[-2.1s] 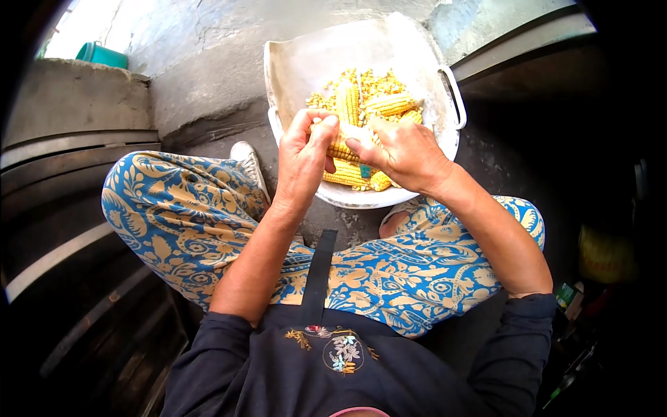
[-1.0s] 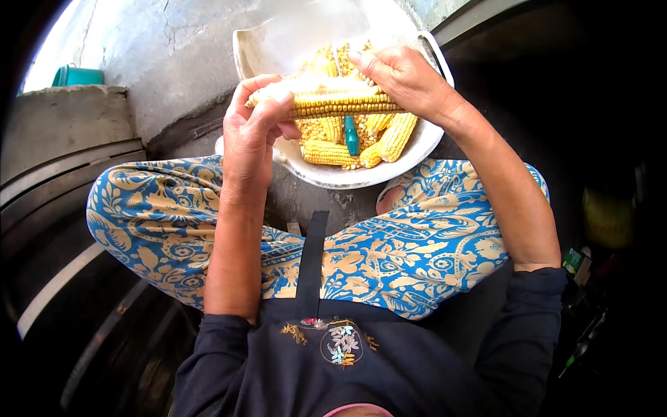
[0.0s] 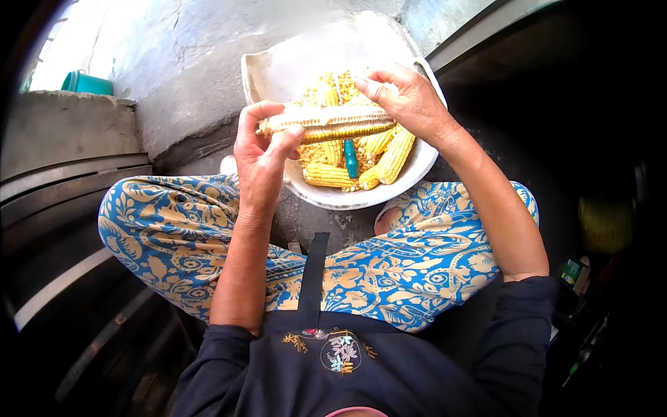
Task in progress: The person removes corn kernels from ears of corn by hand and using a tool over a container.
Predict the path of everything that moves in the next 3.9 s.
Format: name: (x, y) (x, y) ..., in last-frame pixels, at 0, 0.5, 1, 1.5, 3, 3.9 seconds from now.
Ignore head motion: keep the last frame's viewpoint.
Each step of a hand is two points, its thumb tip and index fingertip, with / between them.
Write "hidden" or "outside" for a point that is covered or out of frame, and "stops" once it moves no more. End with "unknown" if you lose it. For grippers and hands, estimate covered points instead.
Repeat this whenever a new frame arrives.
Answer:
partly shelled ear of corn: (329, 122) (331, 122) (320, 109) (318, 121) (337, 126) (327, 119)
left hand: (296, 127)/(282, 109) (286, 125)/(275, 105) (244, 120)/(246, 104) (255, 123)/(255, 109) (263, 115)/(264, 111) (247, 118)/(253, 108)
right hand: (361, 84)/(366, 91) (366, 95)/(366, 88) (378, 91)/(386, 111) (360, 130)/(367, 119) (380, 92)/(364, 106) (388, 103)/(370, 102)

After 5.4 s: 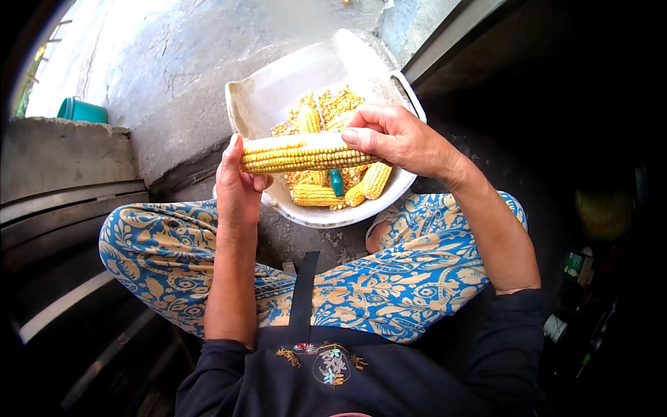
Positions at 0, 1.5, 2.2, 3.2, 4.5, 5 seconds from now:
partly shelled ear of corn: (313, 152) (311, 166) (319, 166) (312, 176) (313, 163) (317, 163)
left hand: (232, 141)/(251, 147) (263, 148)/(268, 144) (284, 149)/(282, 145) (297, 159)/(274, 157) (290, 155)/(288, 137) (271, 148)/(285, 131)
right hand: (344, 140)/(350, 145) (323, 157)/(341, 166) (311, 165)/(329, 163) (309, 165)/(328, 165) (318, 150)/(337, 158) (320, 146)/(333, 159)

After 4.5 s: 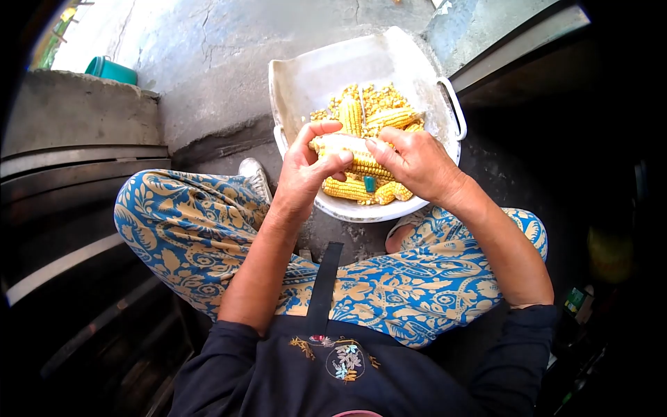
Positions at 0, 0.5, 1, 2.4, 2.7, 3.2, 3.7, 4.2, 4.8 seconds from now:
partly shelled ear of corn: (363, 156) (366, 156) (368, 163) (354, 167) (358, 169) (358, 170) (356, 163) (351, 158) (338, 150)
left hand: (344, 144)/(340, 125) (323, 134)/(337, 118) (333, 143)/(343, 125) (328, 131)/(326, 126) (331, 135)/(329, 126) (327, 131)/(328, 129) (313, 127)/(318, 133) (315, 130)/(309, 128) (299, 128)/(294, 128)
right hand: (371, 144)/(384, 155) (373, 140)/(380, 155) (379, 143)/(372, 153) (352, 170)/(368, 164) (359, 157)/(359, 160) (359, 159)/(375, 167) (369, 146)/(373, 154) (375, 151)/(386, 169) (379, 157)/(394, 159)

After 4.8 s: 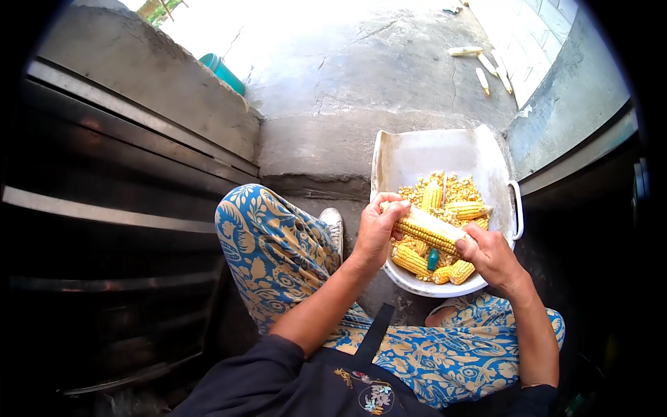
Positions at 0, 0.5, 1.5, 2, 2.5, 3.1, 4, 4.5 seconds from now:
partly shelled ear of corn: (428, 228) (436, 229) (446, 223) (445, 222) (445, 221) (445, 232) (441, 237) (443, 240)
left hand: (404, 202)/(399, 200) (401, 200)/(397, 196) (394, 197)/(397, 202) (394, 197)/(393, 200) (394, 198)/(393, 201) (405, 207)/(406, 204) (416, 211)/(417, 210) (424, 216)/(424, 216)
right hand: (458, 242)/(466, 245) (483, 208)/(469, 232) (498, 222)/(476, 216) (493, 227)/(478, 215) (493, 220)/(480, 216) (464, 239)/(467, 229) (452, 237)/(458, 243) (446, 243)/(454, 245)

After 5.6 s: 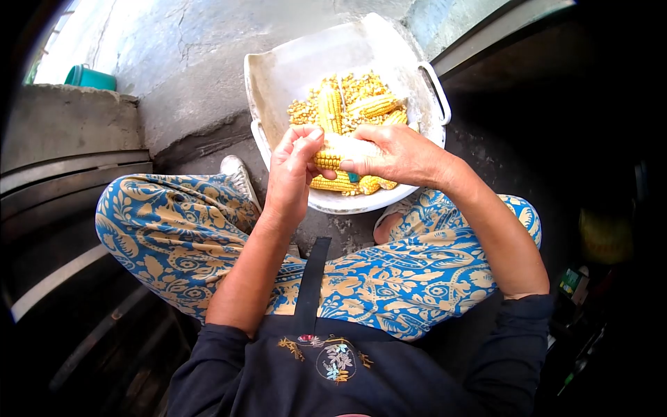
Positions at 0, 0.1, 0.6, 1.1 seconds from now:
left hand: (313, 130)/(320, 131) (318, 133)/(325, 133) (326, 136)/(323, 133) (308, 129)/(330, 119)
right hand: (344, 165)/(361, 152) (342, 163)/(360, 156) (345, 139)/(353, 151) (345, 135)/(362, 153)

